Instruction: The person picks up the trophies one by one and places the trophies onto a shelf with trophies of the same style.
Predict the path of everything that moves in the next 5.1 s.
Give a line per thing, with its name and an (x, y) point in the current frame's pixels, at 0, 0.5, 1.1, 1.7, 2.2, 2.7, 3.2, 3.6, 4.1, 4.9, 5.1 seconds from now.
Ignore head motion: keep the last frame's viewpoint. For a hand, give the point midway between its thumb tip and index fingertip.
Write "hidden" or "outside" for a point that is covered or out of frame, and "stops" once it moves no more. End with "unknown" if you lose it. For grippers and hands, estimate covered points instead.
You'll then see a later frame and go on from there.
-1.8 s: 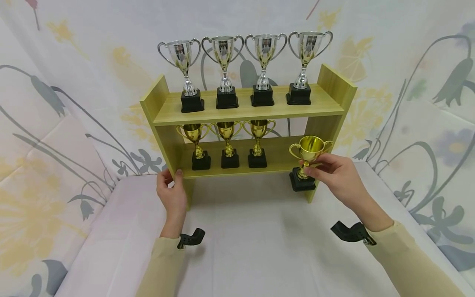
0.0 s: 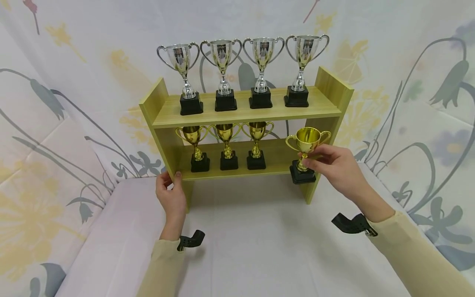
small gold trophy with black base: (304, 156) (302, 153) (300, 149) (298, 147) (296, 147) (294, 146) (292, 144) stops
right hand: (305, 161) (302, 157) (300, 154) (298, 149) (296, 149) (294, 148) (291, 145) stops

